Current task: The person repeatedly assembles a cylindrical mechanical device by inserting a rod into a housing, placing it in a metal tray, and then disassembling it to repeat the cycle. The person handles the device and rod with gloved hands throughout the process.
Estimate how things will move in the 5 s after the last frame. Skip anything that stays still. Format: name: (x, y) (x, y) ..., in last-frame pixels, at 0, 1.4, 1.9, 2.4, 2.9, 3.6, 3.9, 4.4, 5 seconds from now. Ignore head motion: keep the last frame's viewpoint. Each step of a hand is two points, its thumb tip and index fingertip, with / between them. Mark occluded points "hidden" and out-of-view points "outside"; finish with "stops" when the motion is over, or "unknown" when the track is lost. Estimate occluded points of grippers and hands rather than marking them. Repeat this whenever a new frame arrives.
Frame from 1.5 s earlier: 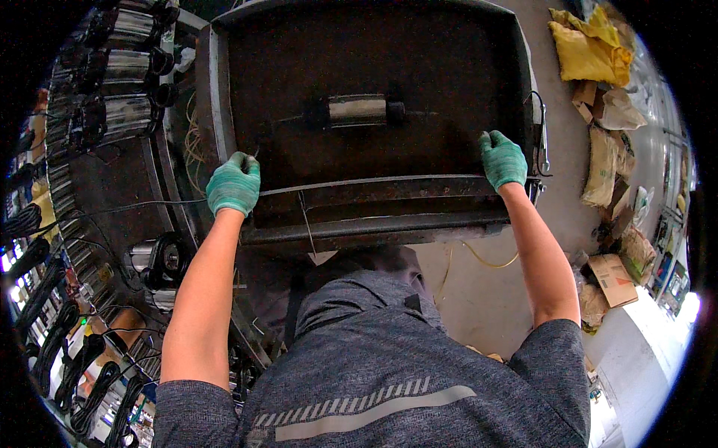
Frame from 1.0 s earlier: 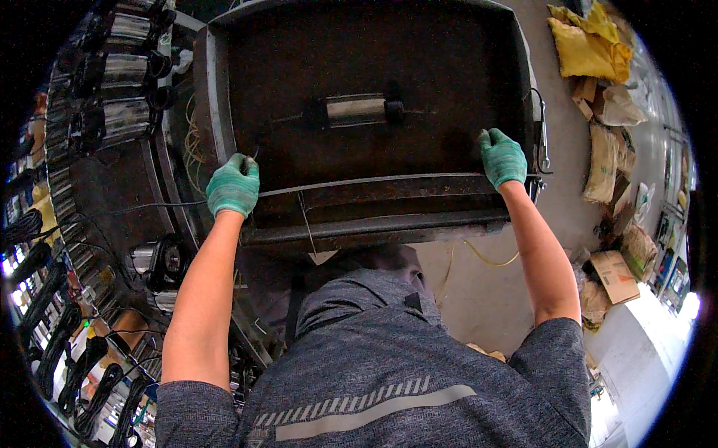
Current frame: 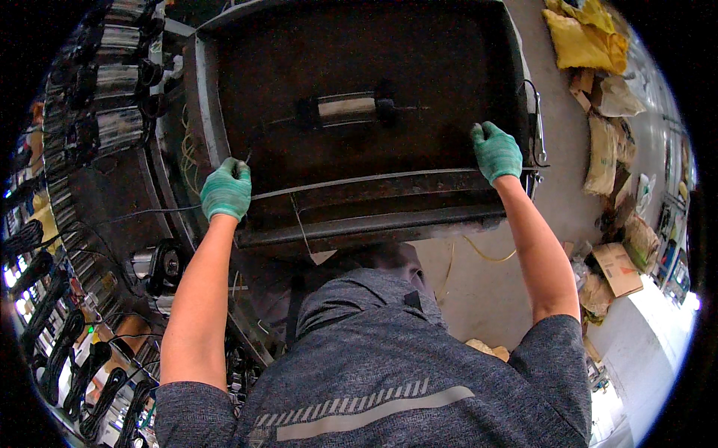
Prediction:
steel pump motor with black ends and cable: (346, 109) (346, 109) (370, 111) (358, 116) (351, 123) (354, 127) (348, 129) (316, 174) (333, 238)
metal tube fitting with crossbar: (278, 121) hidden hidden hidden hidden hidden hidden hidden (246, 275)
metal rod fitting with crossbar: (412, 108) (409, 107) (402, 109) (386, 127) (376, 136) (379, 142) (379, 146) (358, 162) (411, 201)
left hand: (242, 163)/(237, 164) (317, 130)/(309, 117) (379, 97)/(374, 97) (348, 116)/(338, 116) (333, 124)/(321, 127) (337, 130)/(325, 132) (330, 129)/(314, 135) (316, 195)/(290, 199) (422, 270)/(393, 258)
right hand: (476, 126)/(483, 133) (474, 121)/(475, 129) (472, 120)/(471, 127) (473, 120)/(472, 126) (473, 119)/(472, 126) (474, 120)/(472, 124) (473, 119)/(473, 125) (396, 184)/(396, 170) (432, 213)/(419, 210)

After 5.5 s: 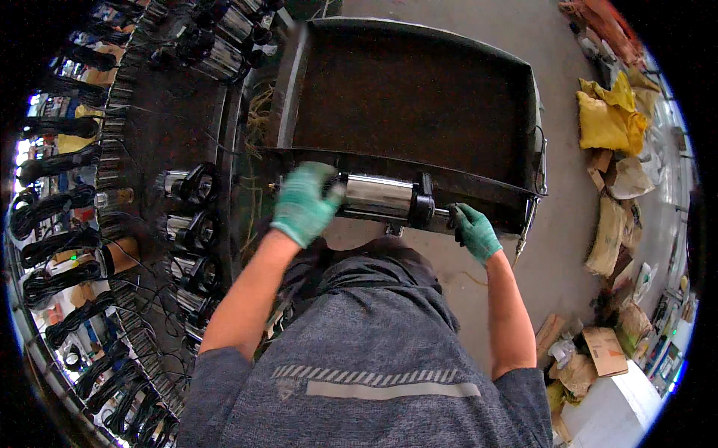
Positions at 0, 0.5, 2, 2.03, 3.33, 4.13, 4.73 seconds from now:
metal tube fitting with crossbar: (294, 193) (300, 194) (301, 195) (301, 194) (302, 194) (302, 195) (277, 165)
left hand: (339, 188)/(330, 173) (286, 176)/(288, 189) (287, 198)/(290, 187) (288, 195)/(290, 187) (289, 203)/(290, 184) (284, 180)/(288, 187) (263, 164)/(266, 157)
right hand: (453, 210)/(448, 209) (393, 193)/(399, 186) (397, 191)/(402, 188) stops

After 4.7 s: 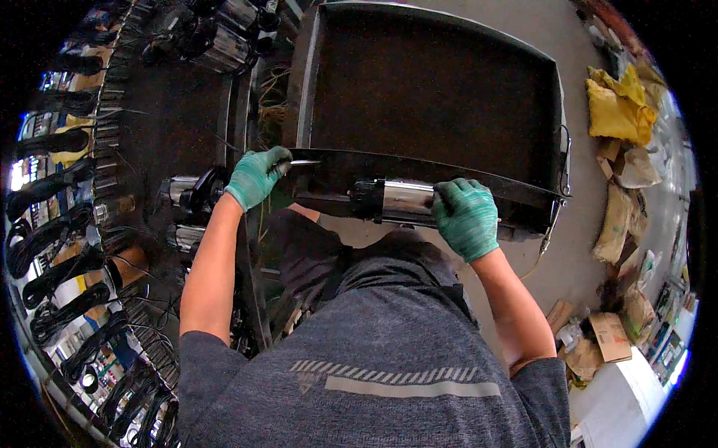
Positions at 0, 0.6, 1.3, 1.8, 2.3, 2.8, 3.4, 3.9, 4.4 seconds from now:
steel pump motor with black ends and cable: (405, 202) (405, 201) (411, 200) (405, 197) (404, 194) (403, 194) (404, 194) (401, 196) (438, 211)
metal rod fitting with crossbar: hidden hidden (470, 212) (463, 209) (468, 212) (459, 208) (464, 211) (459, 207) (534, 200)
left hand: (283, 163)/(286, 156) (279, 162)/(270, 146) (380, 223)/(382, 170) (378, 218)/(376, 172) (377, 218)/(378, 168) (378, 218)/(375, 169) (376, 217)/(376, 168) (374, 199)/(369, 169) (257, 183)/(274, 164)
right hand: (439, 197)/(442, 190) (437, 197)/(442, 192) (477, 226)/(484, 214) (467, 223)/(471, 218) (475, 217)/(466, 211) (468, 220)/(466, 197) (475, 203)/(465, 190) (462, 211)/(461, 194) (542, 211)/(542, 204)

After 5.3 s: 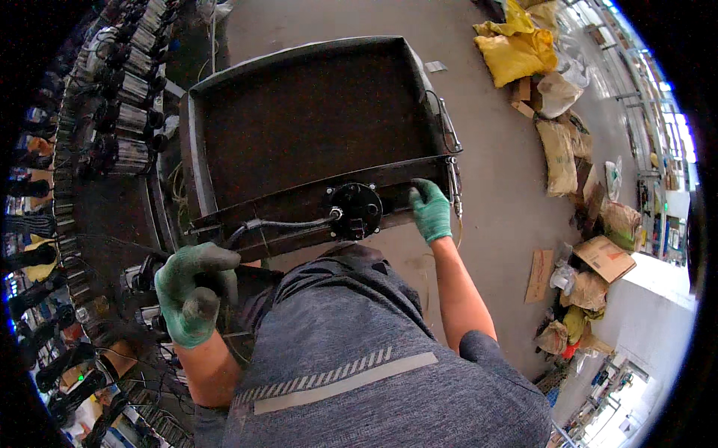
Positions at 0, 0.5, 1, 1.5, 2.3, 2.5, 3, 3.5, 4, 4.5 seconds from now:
steel pump motor with black ends and cable: (355, 211) (356, 209) hidden hidden hidden hidden hidden hidden (371, 195) (191, 251)
left hand: (198, 305)/(226, 248) (187, 272)/(219, 229) (331, 286)/(327, 256) (328, 258)/(318, 236) (329, 243)/(326, 221) (323, 245)/(318, 221) (340, 253)/(331, 229) (350, 245)/(342, 229) (234, 264)/(240, 247) (70, 271)/(81, 261)
right hand: (412, 191)/(414, 182) (394, 200)/(392, 189) (400, 197)/(397, 185) (414, 188)/(408, 176) (420, 177)/(411, 166) (418, 175)/(408, 165) (413, 182)/(401, 171) (394, 181)/(380, 171) (404, 188)/(388, 180) (271, 199)/(259, 198)

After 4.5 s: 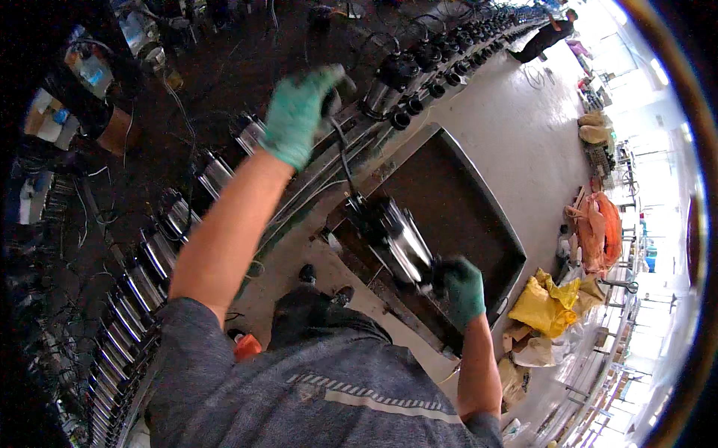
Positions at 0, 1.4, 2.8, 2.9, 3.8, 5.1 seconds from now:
steel pump motor with black ends and cable: (395, 241) (298, 118) stops
dark rectangular metal tank cart: (438, 224) (434, 235) (456, 201) (460, 195) (476, 169) (486, 167)
left hand: (337, 69)/(344, 86) (415, 225)/(400, 219) (441, 164)/(424, 160) (447, 157)/(431, 152) (474, 132)/(461, 129) (485, 132)/(476, 125)
right hand: (443, 277)/(438, 267) (470, 309)/(468, 312) (503, 246)/(501, 250) (508, 239)/(507, 243) (525, 210)/(523, 214) (517, 213)/(517, 214)

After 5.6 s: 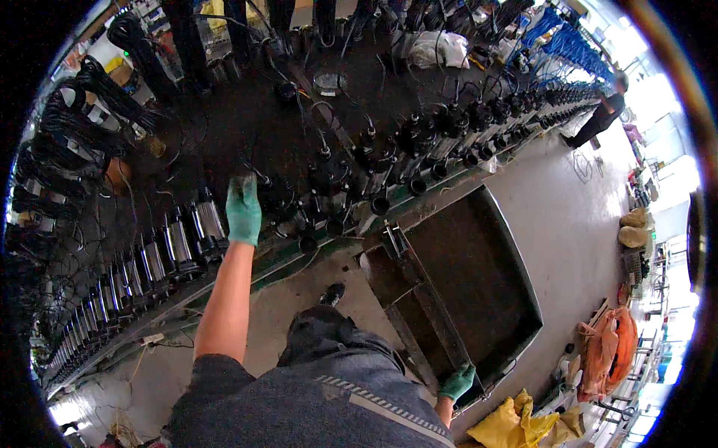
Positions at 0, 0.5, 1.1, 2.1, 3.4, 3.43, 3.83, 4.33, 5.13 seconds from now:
steel pump motor with black ends and cable: (286, 213) (316, 235) (411, 318) (403, 304) (396, 286) (396, 286) (396, 287) (397, 291) (401, 293)
left hand: (250, 177)/(254, 178) (309, 225)/(318, 239) (393, 254)/(389, 268) (398, 299)/(397, 273) (396, 293)/(392, 263) stops
right hand: (468, 362)/(466, 361) (448, 341)/(445, 339) (443, 353)/(450, 345) (433, 403)/(440, 409) (435, 362)/(435, 356) (434, 361)/(434, 355) (439, 350)/(433, 351) (442, 357)/(428, 360) (440, 343)/(421, 352)

